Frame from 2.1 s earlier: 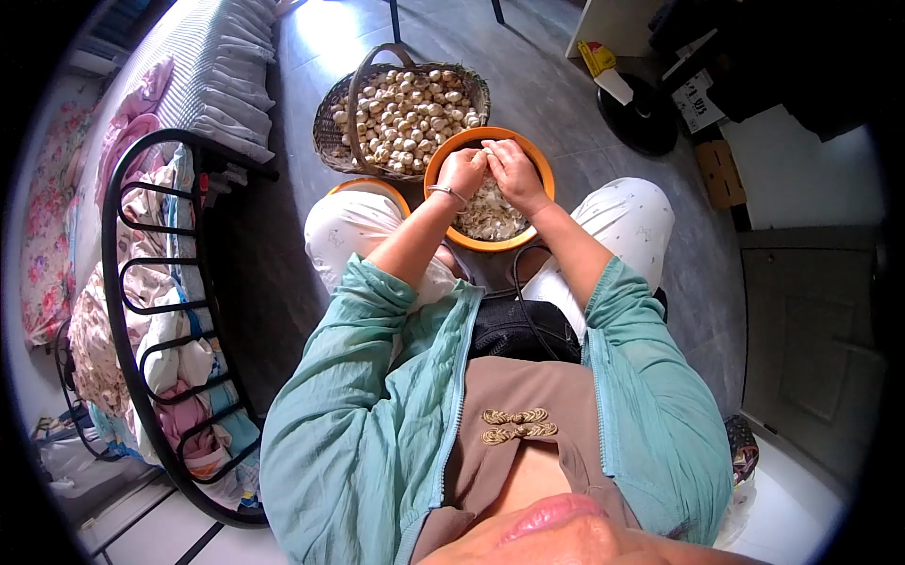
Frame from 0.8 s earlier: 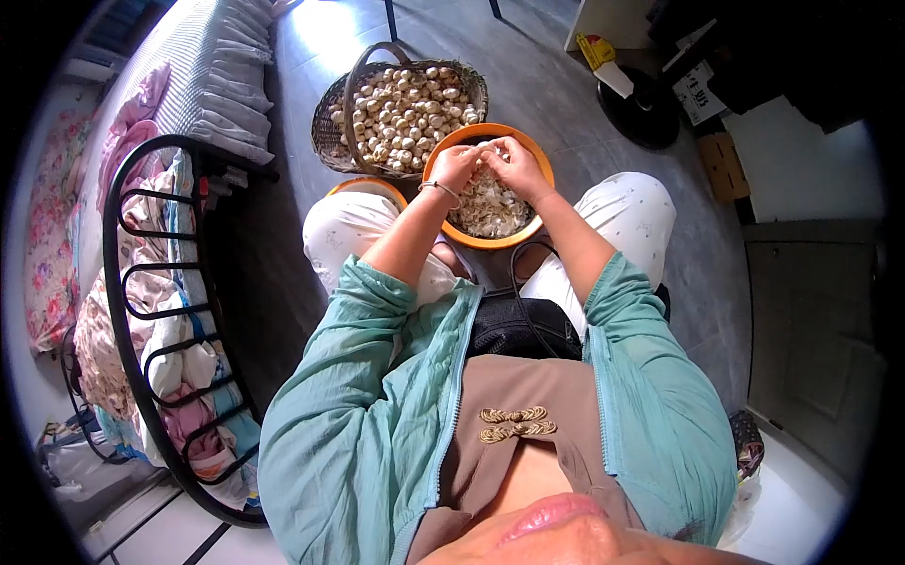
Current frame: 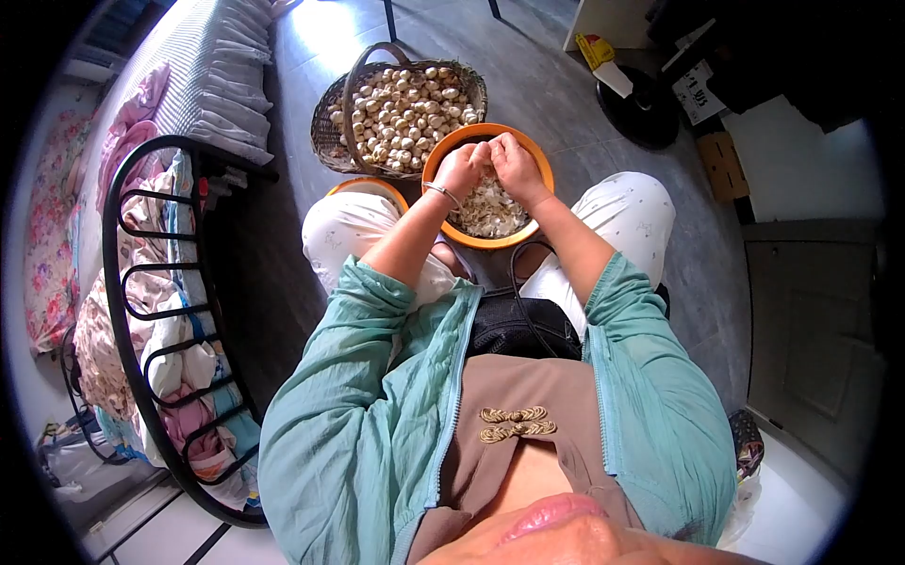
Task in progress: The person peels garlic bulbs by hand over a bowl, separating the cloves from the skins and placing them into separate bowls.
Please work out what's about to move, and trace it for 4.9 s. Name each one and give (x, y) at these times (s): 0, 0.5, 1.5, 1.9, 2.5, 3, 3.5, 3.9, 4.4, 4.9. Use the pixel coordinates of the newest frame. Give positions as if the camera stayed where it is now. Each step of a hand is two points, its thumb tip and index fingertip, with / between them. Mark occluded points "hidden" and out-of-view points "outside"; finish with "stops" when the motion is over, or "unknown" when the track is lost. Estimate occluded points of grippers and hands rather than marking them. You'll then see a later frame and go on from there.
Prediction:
left hand: (487, 141)/(490, 154) (492, 145)/(490, 155) (468, 132)/(485, 146) (474, 133)/(487, 152) (478, 137)/(485, 150) (489, 139)/(489, 151) (483, 137)/(487, 155) stops

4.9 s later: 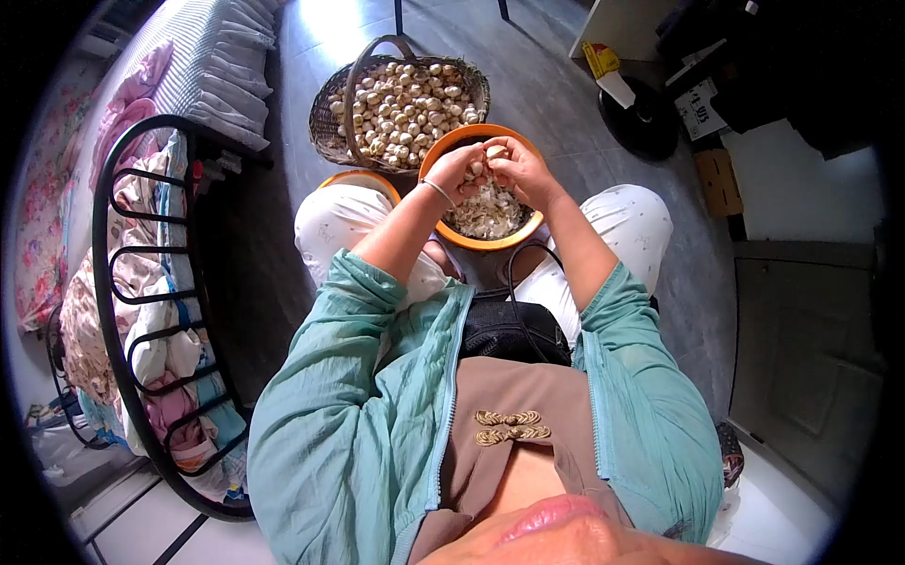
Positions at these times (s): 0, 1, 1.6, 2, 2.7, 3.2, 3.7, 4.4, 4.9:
garlic bulb split into cloves: (491, 155) (485, 166) (433, 134) (263, 178) hidden hidden hidden hidden hidden
left hand: (482, 140)/(487, 153) (480, 141)/(494, 154) (421, 107)/(440, 113) (243, 162)/(257, 157) (276, 232)/(294, 228) (283, 194)/(292, 194) (382, 100)/(384, 107) (391, 115)/(382, 111) (368, 103)/(350, 95)
right hand: (492, 152)/(489, 144) (512, 127)/(484, 139) (536, 115)/(519, 118) (528, 122)/(517, 122) (519, 131)/(509, 131) (513, 123)/(505, 125) (516, 108)/(511, 112) (508, 140)/(508, 134) (506, 144)/(506, 138)

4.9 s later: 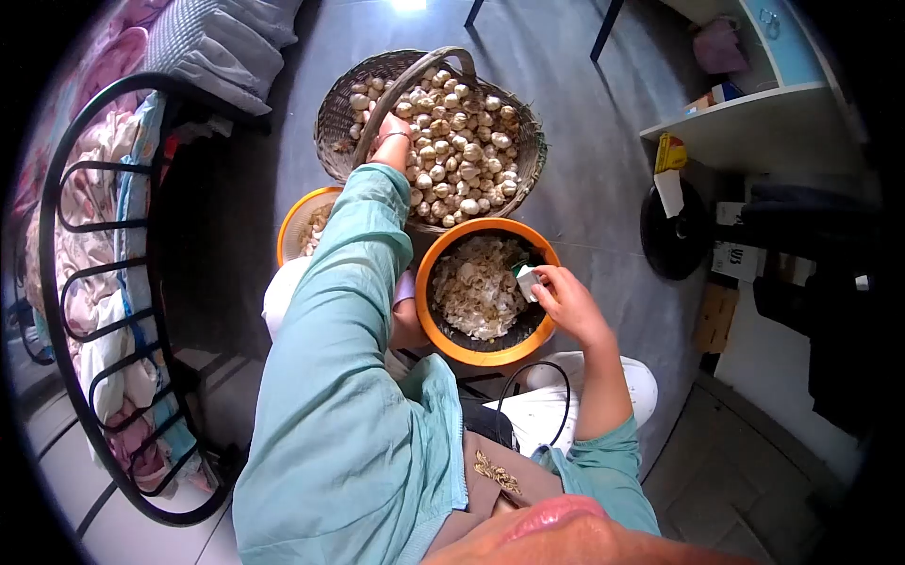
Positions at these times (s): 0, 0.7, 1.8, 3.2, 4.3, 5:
whole white garlic bulb: hidden hidden (517, 303) (509, 279) (520, 280) (547, 268)
small white and green box: (527, 282) (527, 283) hidden hidden hidden (541, 314)
left hand: (397, 116)/(379, 97) (433, 118)/(414, 108) (525, 292)/(518, 283) (522, 282)/(517, 266) (521, 283)/(520, 277) (509, 279)/(528, 280)
right hand: (538, 285)/(540, 269) (537, 281)/(539, 267) (530, 287)/(510, 287) (527, 281)/(516, 263) (539, 269)/(526, 272) (564, 260)/(549, 257)

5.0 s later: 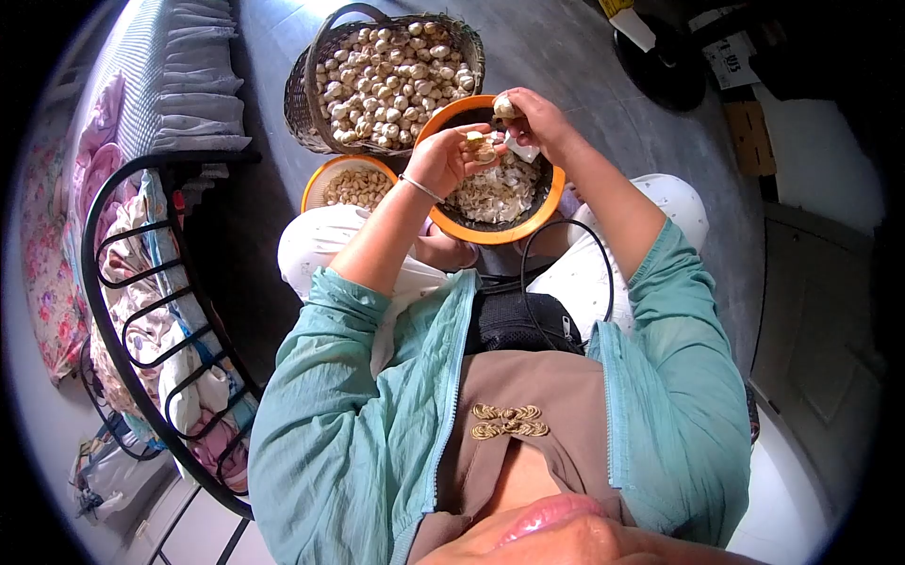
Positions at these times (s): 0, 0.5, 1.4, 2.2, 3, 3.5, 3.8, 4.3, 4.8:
whole white garlic bulb: (503, 107) (501, 108) (485, 126) (492, 114) (493, 112) (487, 121) (482, 129) stops
left hand: (466, 128)/(490, 124) (468, 128)/(481, 129) (479, 124)/(483, 140) (481, 131)/(483, 122) (460, 123)/(464, 138) (479, 121)/(477, 136) stops
right hand: (512, 91)/(500, 99) (509, 93)/(495, 100) (485, 126)/(480, 117) (499, 103)/(489, 104) (499, 101)/(490, 109) (487, 115)/(481, 113) (485, 115)/(475, 118) (486, 113)/(481, 125) (490, 112)/(482, 123)

